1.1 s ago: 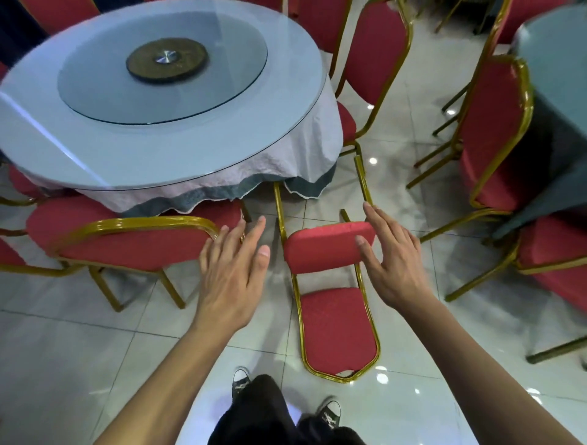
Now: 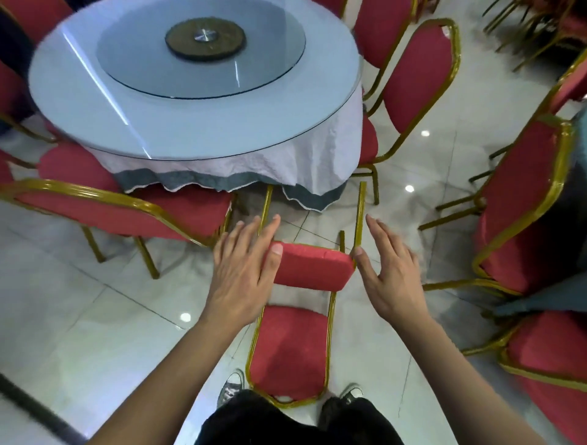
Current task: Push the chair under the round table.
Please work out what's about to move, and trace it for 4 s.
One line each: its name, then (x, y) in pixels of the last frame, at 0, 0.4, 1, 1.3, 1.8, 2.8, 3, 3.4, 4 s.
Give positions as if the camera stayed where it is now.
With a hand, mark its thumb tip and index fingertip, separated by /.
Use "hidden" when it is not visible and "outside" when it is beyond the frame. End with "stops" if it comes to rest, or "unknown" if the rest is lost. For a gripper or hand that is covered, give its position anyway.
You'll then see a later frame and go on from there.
red padded chair with gold frame: (307, 273) (307, 273) (307, 273) (307, 273) (307, 273) (306, 275) (308, 277) (317, 274) (337, 290)
left hand: (275, 248)/(275, 218) (308, 335)/(297, 307) (298, 389)/(292, 363) (290, 389)/(286, 369) (289, 370)/(284, 352) (279, 371)/(273, 352) (281, 376)/(274, 356) (286, 390)/(276, 370) (350, 428)/(329, 408)
right hand: (359, 247)/(373, 217) (379, 289)/(384, 261) (358, 363)/(362, 336) (334, 369)/(338, 346) (321, 363)/(326, 346) (315, 369)/(323, 353) (322, 374)/(329, 357) (342, 384)/(348, 364) (397, 385)/(400, 368)

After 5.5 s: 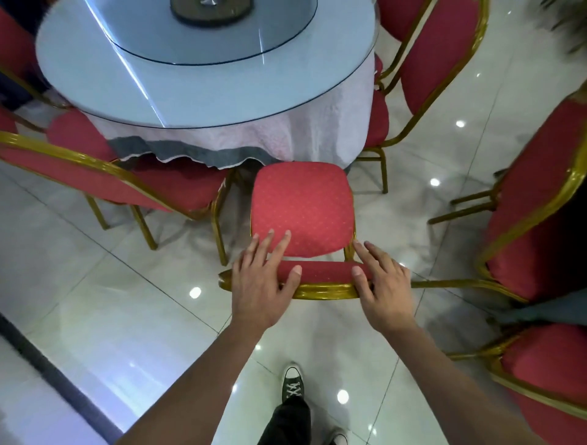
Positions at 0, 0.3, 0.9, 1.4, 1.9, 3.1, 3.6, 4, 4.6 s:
red padded chair with gold frame: (303, 222) (299, 212) (302, 199) (307, 185) (309, 157) (311, 143) (314, 140) stops
left hand: (295, 262)/(284, 230) (300, 246)/(288, 215) (297, 202)/(285, 179) (294, 182)/(284, 165) (299, 141)/(287, 130) (312, 120)/(299, 114) (319, 116)/(305, 109) (320, 103)/(301, 96) (345, 7)/(320, 8)
right hand: (357, 264)/(356, 241) (361, 241)/(357, 224) (360, 197)/(357, 183) (360, 178)/(356, 172) (356, 135)/(352, 132) (363, 106)/(355, 108) (370, 100)/(361, 101) (366, 88)/(358, 75) (385, 7)/outside

